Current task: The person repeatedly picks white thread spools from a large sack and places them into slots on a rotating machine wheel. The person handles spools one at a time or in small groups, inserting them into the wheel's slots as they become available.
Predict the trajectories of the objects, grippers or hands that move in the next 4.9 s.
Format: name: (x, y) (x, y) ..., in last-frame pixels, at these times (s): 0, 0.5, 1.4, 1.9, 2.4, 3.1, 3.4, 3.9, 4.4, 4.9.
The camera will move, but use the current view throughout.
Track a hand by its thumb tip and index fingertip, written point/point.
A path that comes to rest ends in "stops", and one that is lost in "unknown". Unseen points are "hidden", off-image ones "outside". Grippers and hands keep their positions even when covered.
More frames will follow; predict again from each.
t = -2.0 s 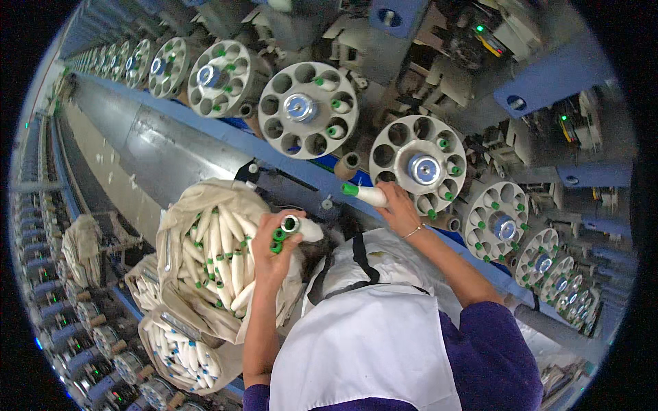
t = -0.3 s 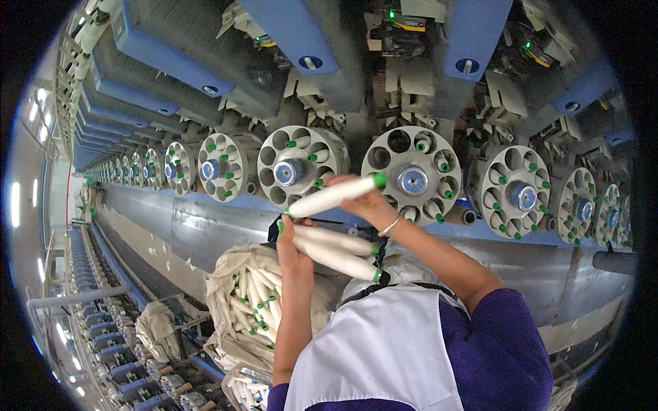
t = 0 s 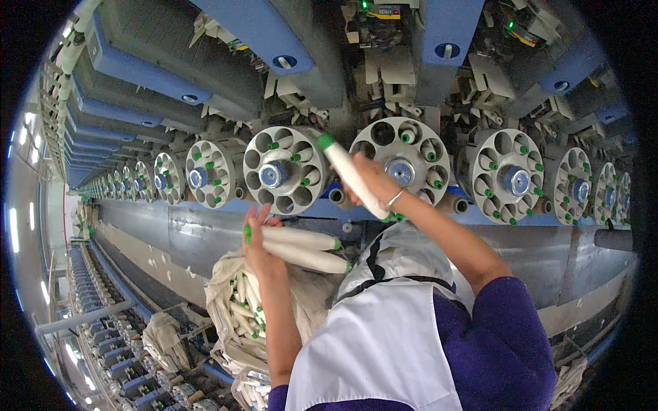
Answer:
white thread spool with green tips: (353, 177) (370, 188) (399, 209) stops
white thread spool with green tips: (298, 238) (300, 215) (376, 202) stops
white thread spool with green tips: hidden (306, 230) (327, 208) (320, 210) (341, 205) (362, 180) stops
white thread spool with green tips: (303, 257) (304, 246) (330, 229) (320, 232) (341, 225) (317, 229) (306, 226) (300, 221) (324, 210) (330, 165)
left hand: (253, 218)/(254, 206) (250, 214)/(259, 212) (296, 193)/(294, 186) (269, 203)/(281, 202) (307, 197)/(313, 197) (280, 199)/(278, 187) (253, 205)/(253, 193) (242, 212)/(248, 204) (264, 197)/(272, 190) (292, 156)/(295, 149)
right hand: (350, 155)/(338, 170) (347, 217)/(351, 224) (395, 173)/(397, 167) (355, 213)/(363, 208) (398, 168)/(398, 184) (408, 152)/(411, 156) (383, 184)/(381, 171) (371, 193)/(377, 202) (386, 166)/(389, 183) (403, 172)/(406, 171)

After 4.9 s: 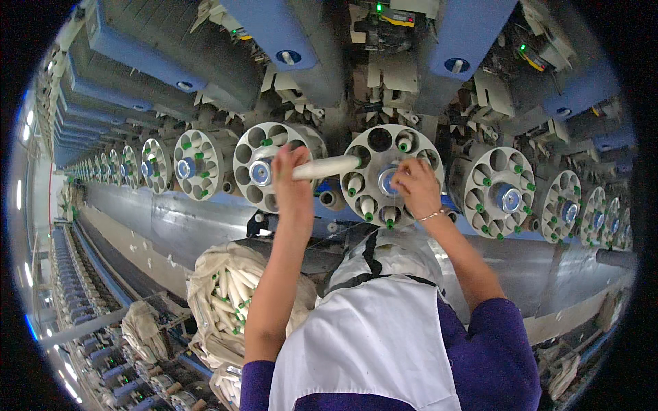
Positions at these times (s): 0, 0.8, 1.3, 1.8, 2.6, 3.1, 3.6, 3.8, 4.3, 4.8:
white thread spool with green tips: hidden hidden (275, 323) (275, 323) (275, 323) (275, 323) (274, 323) (279, 324) (282, 322) (257, 295)
bunch of white thread spools: hidden hidden hidden hidden (234, 312) (197, 344) (235, 340) (232, 339) (225, 339) (195, 328)
large cloth sack of green-tipped spools: (245, 303) (245, 303) (245, 303) (245, 303) (241, 311) (231, 313) (221, 313) (222, 308) (211, 297) (211, 297)
left hand: (286, 155)/(290, 148) (360, 373)/(359, 368) (317, 349)/(319, 344) (245, 319)/(248, 323) (246, 302)/(245, 301) (200, 337)/(193, 335) (251, 330)/(253, 323) (250, 328)/(251, 323) (237, 330)/(233, 316) (207, 326)/(198, 315)
right hand: (397, 180)/(400, 180) (330, 217)/(319, 218) (227, 392)/(224, 399) (170, 401)/(182, 404) (276, 301)/(271, 301) (300, 326)/(297, 322) (279, 331)/(278, 321) (279, 330)/(277, 322) (285, 327)/(278, 323) (261, 306)/(261, 299)

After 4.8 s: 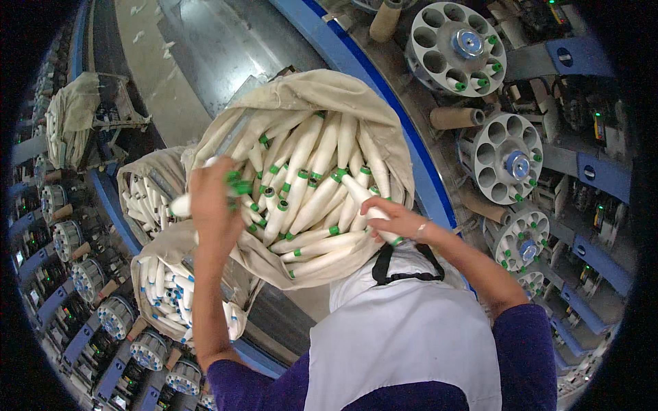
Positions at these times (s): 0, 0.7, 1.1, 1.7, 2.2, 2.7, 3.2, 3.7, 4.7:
white thread spool with green tips: (368, 207) (457, 190) (460, 172) (461, 146) (470, 116) (496, 121) (503, 112) (547, 140) (557, 143)
bunch of white thread spools: (211, 190) (229, 154) (221, 150) (287, 160) (386, 122) (502, 156) (513, 144) (535, 155) (540, 165)
left hand: (237, 197)/(239, 171) (265, 178)/(284, 166) (247, 185)/(252, 180) (322, 172)/(333, 165) (388, 128)/(395, 107) (516, 115)/(498, 99) (535, 114)/(505, 88) (562, 129)/(536, 108) (572, 122)/(552, 109)
right hand: (368, 226)/(361, 212) (453, 220)/(449, 188) (468, 196)/(453, 171) (473, 169)/(457, 145) (478, 157)/(466, 119) (503, 171)/(487, 121) (497, 136)/(474, 116) (548, 181)/(537, 153) (546, 166)/(560, 142)

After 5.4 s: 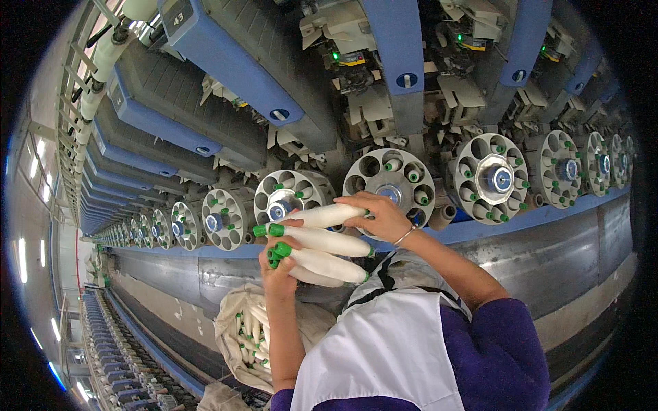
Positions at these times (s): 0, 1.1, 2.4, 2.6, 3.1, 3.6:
white thread spool with green tips: (324, 216) (338, 218) (341, 199) (348, 199) (342, 199) (344, 216)
bunch of white thread spools: (319, 258) (330, 259) (337, 234) (340, 237) (293, 248) (328, 255)
left hand: (294, 262)/(298, 247) (315, 266)/(317, 250) (327, 231)/(326, 223) (323, 227)/(321, 220) (252, 249)/(261, 238) (305, 261)/(310, 248)
right hand: (348, 225)/(338, 202) (359, 219)/(351, 203) (433, 179)/(432, 183) (419, 186)/(423, 170) (371, 210)/(360, 189) (374, 202)/(362, 204)

